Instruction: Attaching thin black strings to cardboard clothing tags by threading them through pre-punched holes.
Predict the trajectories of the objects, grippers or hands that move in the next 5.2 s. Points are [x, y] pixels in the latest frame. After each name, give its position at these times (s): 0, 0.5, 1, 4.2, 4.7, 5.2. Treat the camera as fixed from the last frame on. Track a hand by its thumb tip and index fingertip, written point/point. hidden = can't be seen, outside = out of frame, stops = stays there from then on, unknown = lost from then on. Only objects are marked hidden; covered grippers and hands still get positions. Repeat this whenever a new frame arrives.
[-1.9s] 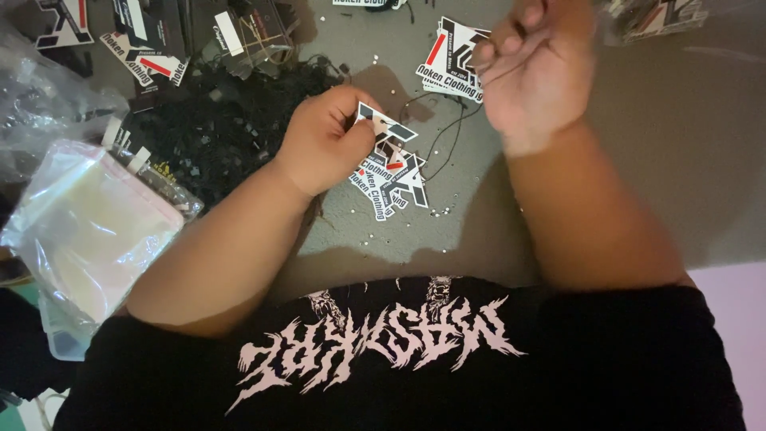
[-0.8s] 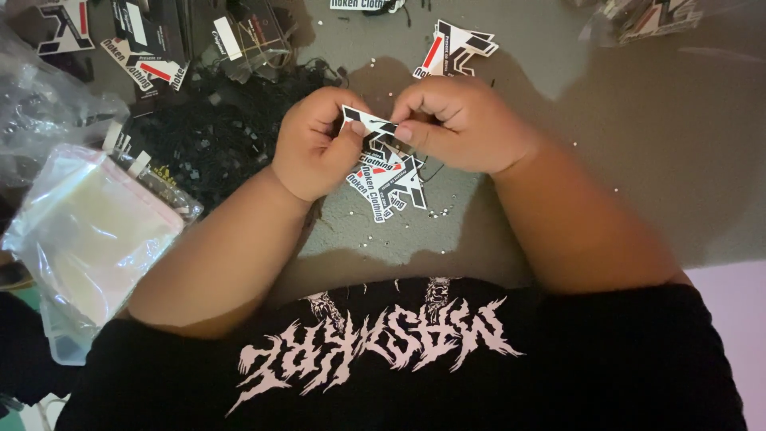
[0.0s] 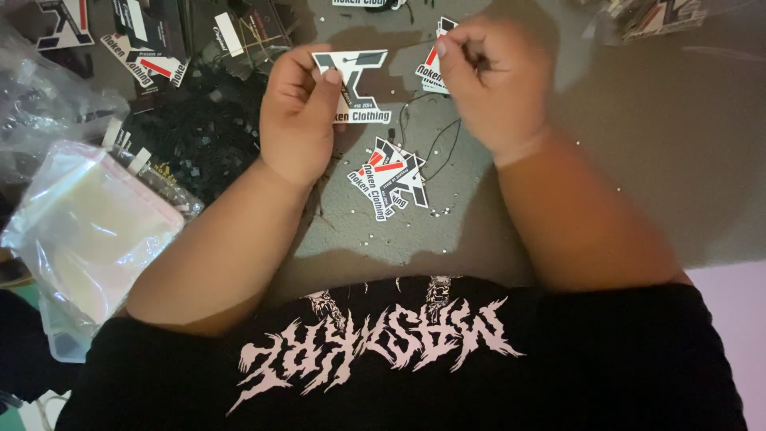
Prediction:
white logo clothing tag: [353, 86] [357, 64] [369, 56] hidden hidden hidden
thin black string: [405, 48] [427, 17] [429, 11] hidden hidden hidden
white logo clothing tag: hidden hidden hidden [354, 115] [329, 89] [323, 85]
white logo clothing tag: hidden hidden hidden [388, 112] [378, 83] [391, 86]
left hand: [332, 72]/[328, 56] [331, 75]/[330, 52] [348, 90]/[348, 47] [311, 109]/[334, 89] [305, 76]/[305, 76] [304, 79]/[303, 74]
right hand: [446, 37]/[450, 49] [479, 2]/[477, 11] [479, 2]/[476, 15] [379, 123]/[412, 79] [407, 102]/[434, 62] [394, 109]/[415, 58]

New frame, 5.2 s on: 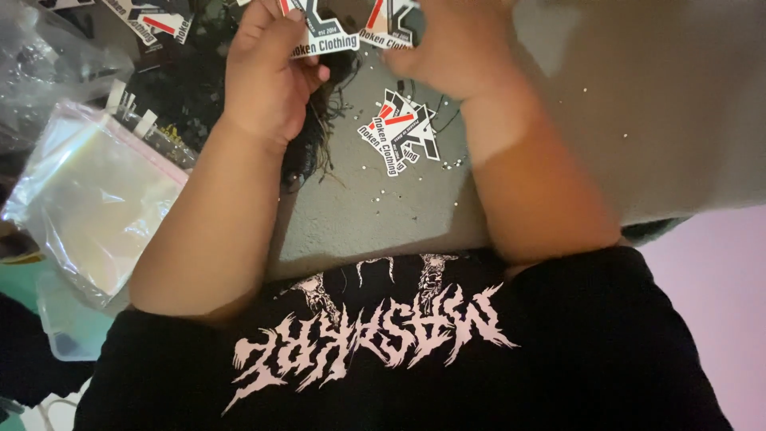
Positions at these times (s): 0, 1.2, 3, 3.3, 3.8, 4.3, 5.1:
white logo clothing tag: [318, 28] [331, 36] [323, 33] [339, 74] [321, 93] [346, 112] [375, 97]
white logo clothing tag: [389, 24] [411, 156] stops
thin black string: hidden hidden hidden [399, 43] [371, 40] [366, 71] [367, 52]
left hand: [299, 21]/[297, 15] [312, 25]/[312, 19] [301, 22]/[289, 43] [315, 58]/[322, 59] [313, 73]/[323, 84] [337, 93]/[351, 98] [356, 74]/[353, 88]
right hand: [392, 55]/outside [375, 65]/[376, 66] unknown

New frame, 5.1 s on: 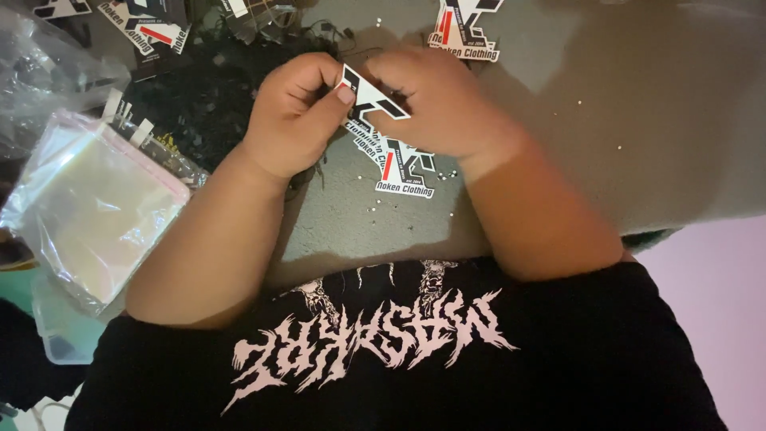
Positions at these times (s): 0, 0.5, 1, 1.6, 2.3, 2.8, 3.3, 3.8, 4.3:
white logo clothing tag: [369, 110] [348, 80] [359, 76] [361, 77] [368, 71] [363, 68] [364, 78] [360, 93] [357, 85]
thin black string: [361, 65] [382, 49] [372, 60] [373, 64] [372, 67] [368, 53] [377, 54] [374, 63] [369, 67]
left hand: [349, 87]/[347, 101] [330, 66]/[330, 77] [354, 85]/[345, 57] [361, 89]/[354, 68] [365, 90]/[364, 66] [366, 94]/[363, 58] [357, 90]/[358, 64] [349, 81]/[358, 77] [357, 82]/[353, 67]
right hand: [375, 114]/[366, 89] [383, 57]/[373, 54] [381, 61]/[373, 67] [384, 68]/[380, 69] [387, 69]/[380, 72] [379, 55]/[373, 71] [380, 59]/[377, 69] [384, 67]/[382, 68] [379, 70]/[378, 77]

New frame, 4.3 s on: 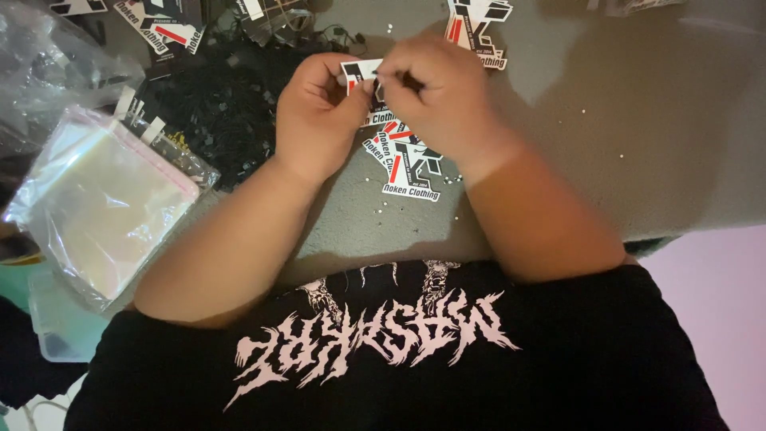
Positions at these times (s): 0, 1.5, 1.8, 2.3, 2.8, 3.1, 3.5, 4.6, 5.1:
white logo clothing tag: [366, 89] [376, 85] [373, 85] [370, 77] [371, 79] [368, 81] [367, 81] [365, 73] [365, 91]
left hand: [366, 85]/[362, 71] [377, 90]/[375, 76] [373, 90]/[370, 73] [368, 83]/[362, 67] [370, 83]/[364, 69] [372, 84]/[367, 70] [370, 87]/[367, 72] [351, 69]/[354, 58] [358, 80]/[374, 68]
right hand: [388, 75]/[387, 82] [400, 70]/[398, 65] [389, 67]/[391, 64] [395, 70]/[395, 73] [390, 62]/[388, 67] [393, 70]/[388, 74] [394, 75]/[390, 78] [394, 66]/[390, 76] [379, 88]/[379, 99]

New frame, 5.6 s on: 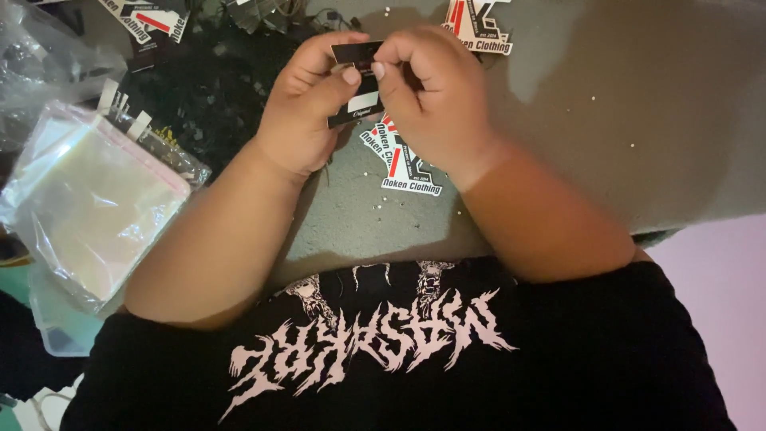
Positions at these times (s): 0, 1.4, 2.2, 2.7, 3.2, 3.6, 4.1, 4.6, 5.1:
white logo clothing tag: [358, 86] [361, 100] [362, 102] [365, 102] [367, 117] [376, 115] [378, 77] [378, 86] [371, 86]
thin black string: hidden [384, 50] [383, 49] [384, 50] [381, 50] [383, 50] [389, 49] [394, 47] [399, 46]
left hand: [357, 75]/[362, 42] [358, 91]/[370, 58] [360, 91]/[372, 62] [362, 96]/[373, 64] [364, 104]/[374, 74] [374, 114]/[377, 80] [374, 87]/[367, 63] [380, 88]/[372, 76] [351, 67]/[339, 46]
right hand: [383, 61]/[384, 74] [393, 69]/[389, 76] [391, 70]/[392, 78] [396, 74]/[394, 79] [398, 87]/[392, 87] [395, 94]/[393, 95] [390, 67]/[384, 72] [378, 70]/[383, 72] [410, 41]/[406, 36]

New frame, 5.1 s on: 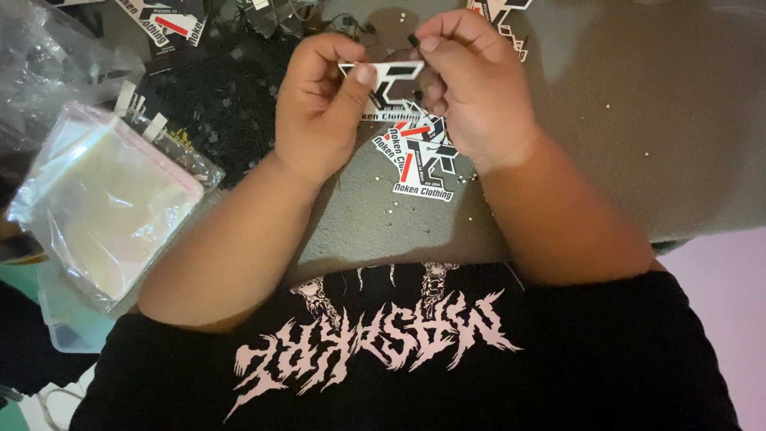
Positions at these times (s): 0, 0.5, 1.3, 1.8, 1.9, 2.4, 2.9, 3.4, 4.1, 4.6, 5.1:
white logo clothing tag: [387, 91] [373, 155] [364, 150] [311, 104] [321, 113] [323, 133] [343, 137] [350, 136] [354, 129] [347, 119] [347, 122]
thin black string: [415, 50] [408, 49] [391, 92] [416, 56] [429, 66] [375, 98] [374, 102] [370, 109] [378, 102] [376, 91] [376, 89]
left hand: [367, 72]/[356, 51] [384, 90]/[392, 65] [371, 81]/[373, 99] [297, 27]/[310, 55] [313, 30]/[325, 60] [347, 82]/[374, 110] [369, 88]/[370, 118] [376, 98]/[366, 115] [372, 74]/[377, 116] [366, 77]/[380, 116] [364, 80]/[381, 127]
right hand: [426, 46]/[422, 41] [488, 8]/[432, 32] [401, 93]/[405, 95] [447, 64]/[458, 76] [465, 68]/[476, 83] [385, 111]/[378, 89] [381, 103]/[389, 115] [380, 103]/[382, 109] [382, 83]/[389, 93] [385, 90]/[389, 99] [384, 91]/[386, 94]

